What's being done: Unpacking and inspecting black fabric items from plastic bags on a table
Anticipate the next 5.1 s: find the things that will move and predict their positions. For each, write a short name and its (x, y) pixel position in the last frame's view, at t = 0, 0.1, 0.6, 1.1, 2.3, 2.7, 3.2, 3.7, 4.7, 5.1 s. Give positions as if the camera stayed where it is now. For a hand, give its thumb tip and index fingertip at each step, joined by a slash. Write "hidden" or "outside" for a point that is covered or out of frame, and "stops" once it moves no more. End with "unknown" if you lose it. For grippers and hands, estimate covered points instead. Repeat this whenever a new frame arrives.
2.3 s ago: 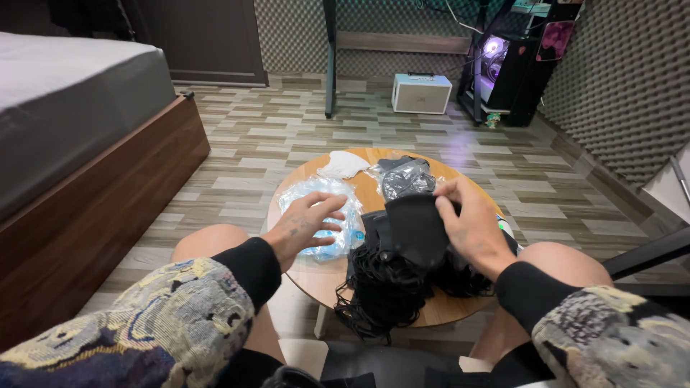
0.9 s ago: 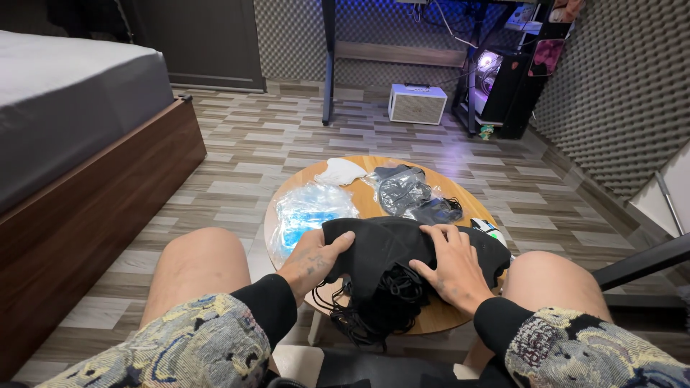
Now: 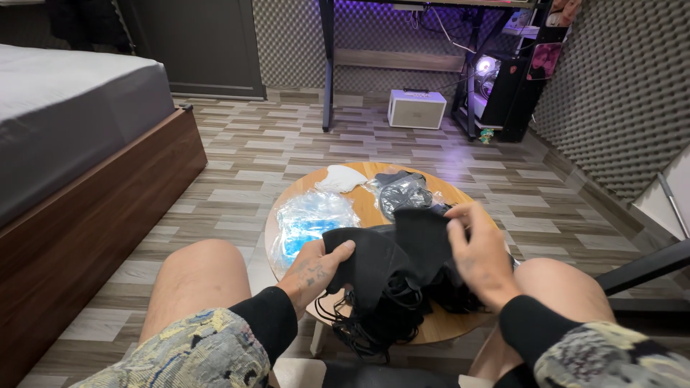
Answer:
stack of black face masks: (361, 262) (360, 258) (359, 265) (374, 258) (382, 256) (375, 249) (360, 244) (361, 244) (362, 243) (353, 238)
black face mask: (424, 242) (445, 232) (381, 256) (380, 255) hidden hidden hidden hidden hidden hidden
black face mask: hidden hidden hidden hidden hidden hidden (419, 252) (419, 252) (439, 234) (427, 271)
left hand: (359, 245)/(361, 258) (358, 242)/(360, 257) (366, 229)/(371, 249) (374, 235)/(376, 249) (350, 212)/(357, 215) (372, 238)/(377, 251) (353, 233)/(358, 246) (354, 235)/(359, 249) (355, 237)/(359, 250) (347, 233)/(355, 243)
right hand: (454, 225)/(449, 216) (476, 215)/(470, 206) (401, 230)/(404, 226) (394, 235)/(396, 229) (395, 226)/(386, 218) (389, 210)/(382, 206) (415, 266)/(420, 246) (423, 265)/(439, 233) (464, 213)/(463, 210) (442, 243)/(447, 253)

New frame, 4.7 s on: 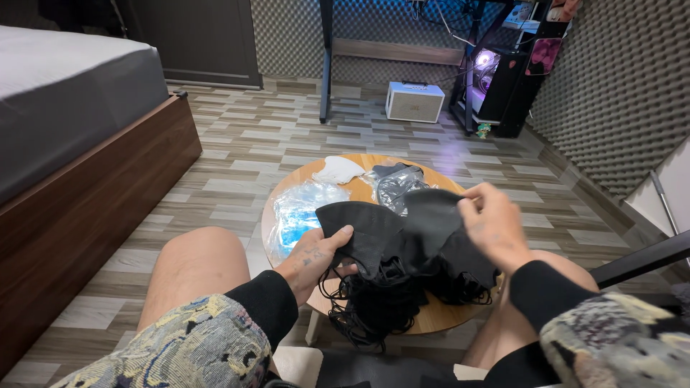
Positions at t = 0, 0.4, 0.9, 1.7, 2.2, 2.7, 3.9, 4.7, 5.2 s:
stack of black face masks: (361, 232) (351, 227) (364, 242) (385, 240) (381, 240) (381, 241) (361, 234) (363, 233) (353, 227)
black face mask: (437, 224) (425, 259) (383, 238) hidden hidden hidden hidden hidden hidden
black face mask: hidden hidden hidden hidden hidden hidden (412, 241) (426, 228) (438, 222)
left hand: (354, 225)/(357, 238) (346, 221)/(353, 231) (376, 225)/(378, 240) (357, 196)/(358, 203) (350, 200)/(354, 200) (347, 198)/(354, 202) (354, 227)/(355, 239) (358, 226)/(358, 238) (346, 221)/(348, 234)
right hand: (462, 205)/(461, 202) (441, 232)/(445, 242) (404, 222)/(413, 222) (402, 216)/(396, 219) (396, 220)/(386, 230) (396, 219)/(387, 232) (415, 253)/(422, 228) (436, 237)/(450, 216) (460, 208)/(448, 203)

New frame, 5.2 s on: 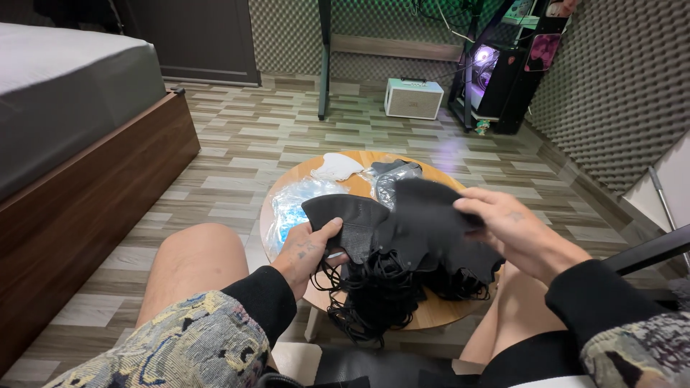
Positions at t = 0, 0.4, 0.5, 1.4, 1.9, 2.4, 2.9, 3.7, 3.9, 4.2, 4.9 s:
stack of black face masks: (348, 224) (355, 242) (357, 241) (379, 242) (375, 243) (372, 235) (362, 233) (364, 232) (365, 232) (360, 230) (363, 238)
black face mask: (433, 219) (369, 238) (368, 238) hidden hidden hidden hidden hidden hidden hidden hidden
black face mask: hidden hidden hidden hidden hidden hidden (414, 238) (418, 235) (421, 229) (446, 217) (378, 232)
left hand: (341, 218)/(343, 231) (367, 226)/(367, 235) (365, 225)/(367, 234) (345, 200)/(349, 200) (339, 195)/(352, 204) (360, 223)/(363, 237) (350, 220)/(355, 234) (353, 220)/(359, 233) (353, 220)/(358, 234) (350, 216)/(355, 230) (367, 223)/(368, 240)
right hand: (455, 204)/(444, 199) (382, 229)/(389, 228) (382, 227)/(391, 224) (395, 218)/(383, 230) (390, 218)/(381, 231) (405, 205)/(392, 213) (413, 260)/(422, 233) (424, 243)/(437, 219) (435, 222)/(438, 213) (465, 205)/(460, 189) (394, 209)/(402, 210)

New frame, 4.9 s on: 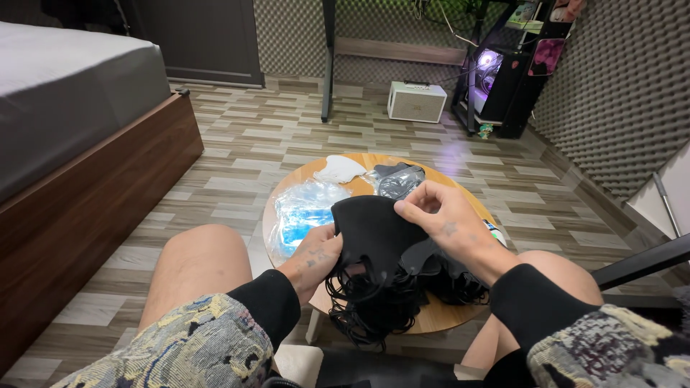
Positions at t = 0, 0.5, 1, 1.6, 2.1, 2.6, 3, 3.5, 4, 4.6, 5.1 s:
stack of black face masks: (364, 239) (376, 244) (385, 243) (377, 243) (368, 237) (356, 235) (355, 235) (357, 236) (347, 228) (361, 244) (371, 245)
black face mask: hidden hidden hidden hidden hidden (409, 239) (409, 239) (420, 233) (428, 231) (377, 244) (379, 245)
left hand: (368, 225)/(369, 241) (374, 213)/(379, 232) (352, 201)/(358, 201) (348, 197)/(358, 200) (363, 223)/(364, 237) (352, 221)/(351, 237) (355, 220)/(353, 237) (357, 221)/(354, 237) (345, 211)/(346, 230) (374, 226)/(372, 243) (374, 213)/(375, 236)
right hand: (396, 211)/(403, 212) (396, 215)/(401, 210) (398, 218)/(387, 224) (390, 222)/(379, 230) (397, 206)/(392, 217) (408, 256)/(421, 227) (417, 246)/(432, 215) (437, 224)/(440, 217) (444, 210)/(434, 201) (388, 222)/(399, 222) (382, 213)/(391, 214)

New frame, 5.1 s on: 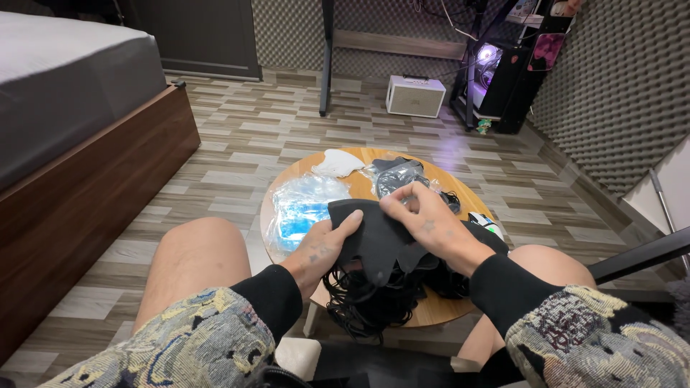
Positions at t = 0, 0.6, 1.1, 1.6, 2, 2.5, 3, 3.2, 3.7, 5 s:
stack of black face masks: (370, 237) (379, 233) (373, 224) (341, 205) (349, 217) (355, 209) (353, 207) (355, 220) (364, 228) (371, 220)
black face mask: hidden hidden hidden (403, 235) (403, 235) (408, 236) (420, 243) (376, 222) (374, 232) hidden
left hand: (372, 205)/(373, 228) (345, 190)/(353, 191) (370, 202)/(375, 216) (342, 197)/(338, 211) (351, 208)/(348, 222) (350, 200)/(350, 211) (351, 201)/(357, 211) (365, 208)/(364, 223) (367, 186)/(363, 219) (343, 181)/(349, 184)
right hand: (381, 206)/(389, 206) (399, 203)/(390, 218) (391, 181)/(386, 203) (407, 233)/(411, 216) (412, 252)/(421, 221) (426, 225)/(426, 214) (433, 219)/(424, 218) (395, 208)/(396, 205) (378, 213)/(387, 206) (381, 204)/(374, 216)

